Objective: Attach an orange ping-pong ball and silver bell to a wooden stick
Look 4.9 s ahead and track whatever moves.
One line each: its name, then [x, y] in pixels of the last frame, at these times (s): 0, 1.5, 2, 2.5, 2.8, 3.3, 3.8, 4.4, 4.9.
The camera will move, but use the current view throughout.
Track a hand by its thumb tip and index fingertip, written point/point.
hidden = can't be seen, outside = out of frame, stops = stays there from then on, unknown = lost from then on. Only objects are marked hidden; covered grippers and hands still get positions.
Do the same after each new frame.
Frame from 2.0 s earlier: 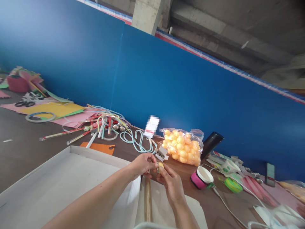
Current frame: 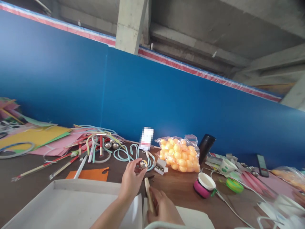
small wooden-handled hammer: [150, 198] [157, 185] [158, 183] [156, 184] [157, 185] [157, 186] [164, 195] [164, 203] [164, 205]
orange ball with silver metal studs: [143, 165] [142, 164] [141, 164] [141, 164] [141, 164] [141, 165] [141, 163] [130, 167] [130, 166]
left hand: [144, 168]/[142, 160] [143, 168]/[142, 160] [142, 168]/[141, 160] [143, 169]/[142, 160] [142, 169]/[142, 160] [142, 169]/[141, 160] [142, 168]/[141, 158] [133, 171]/[131, 161] [132, 172]/[129, 162]
right hand: [154, 215]/[148, 189] [158, 192]/[156, 178] [160, 190]/[156, 179] [159, 191]/[155, 180] [159, 190]/[156, 180] [160, 191]/[155, 182] [162, 187]/[158, 177] [159, 187]/[154, 177] [159, 188]/[155, 178]

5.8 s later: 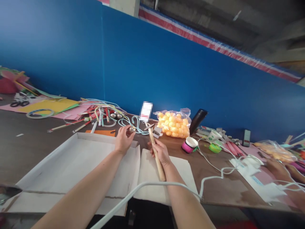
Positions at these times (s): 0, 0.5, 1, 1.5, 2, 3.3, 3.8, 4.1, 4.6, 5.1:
small wooden-handled hammer: [155, 150] [155, 151] [157, 149] [152, 144] [151, 144] [156, 140] [152, 143] stops
orange ball with silver metal studs: [132, 130] [133, 131] [135, 130] [137, 131] stops
left hand: [134, 132]/[131, 126] [134, 133]/[132, 126] [136, 132]/[134, 126] [138, 134]/[136, 127] [139, 135]/[138, 128] stops
right hand: [153, 143]/[151, 137] [153, 143]/[151, 138] [155, 142]/[153, 137] [152, 147]/[150, 139] [152, 147]/[150, 141] [157, 146]/[156, 139] [154, 148]/[153, 141] stops

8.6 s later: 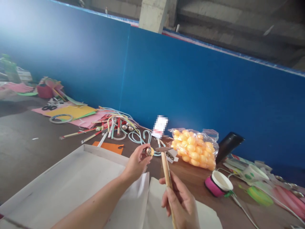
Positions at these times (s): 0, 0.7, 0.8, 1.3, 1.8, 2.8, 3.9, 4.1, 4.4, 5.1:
small wooden-handled hammer: [168, 177] [165, 177] [165, 177] [167, 177] [166, 178] [168, 177] [162, 179] [160, 179] [162, 179] [163, 190]
left hand: [151, 156]/[150, 145] [151, 158]/[152, 148] [151, 158]/[152, 148] [152, 156]/[152, 148] [151, 158]/[152, 149] [149, 159]/[151, 148] [149, 160]/[151, 150] [148, 160]/[151, 151] [147, 160]/[150, 150] [145, 154]/[144, 145]
right hand: [170, 186]/[168, 171] [167, 186]/[166, 171] [166, 186]/[165, 171] [169, 186]/[168, 170] [167, 186]/[166, 171] [168, 186]/[168, 171] [163, 187]/[163, 172] [163, 188]/[162, 172] [163, 187]/[163, 172] [163, 184]/[161, 174]

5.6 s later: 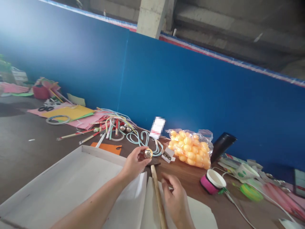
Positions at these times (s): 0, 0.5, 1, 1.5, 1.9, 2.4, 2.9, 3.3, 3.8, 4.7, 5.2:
orange ball with silver metal studs: [148, 154] [154, 159] [158, 161] [162, 161] [161, 162] [167, 162] [169, 162] [166, 159] [163, 158] stops
left hand: [150, 158]/[148, 148] [155, 165]/[154, 155] [154, 166]/[154, 152] [149, 160]/[149, 156] [162, 153]/[164, 154] [167, 159]/[168, 155] [168, 157]/[169, 155] [165, 151]/[165, 151] [158, 157]/[158, 157] stops
right hand: [164, 180]/[161, 175] [163, 164]/[161, 159] [163, 159]/[157, 158] [166, 159]/[159, 159] [165, 159]/[161, 161] [171, 161]/[169, 162] [173, 160]/[170, 161] [170, 159]/[167, 159] [167, 159]/[165, 152] [164, 161]/[166, 151] [167, 160]/[164, 154]

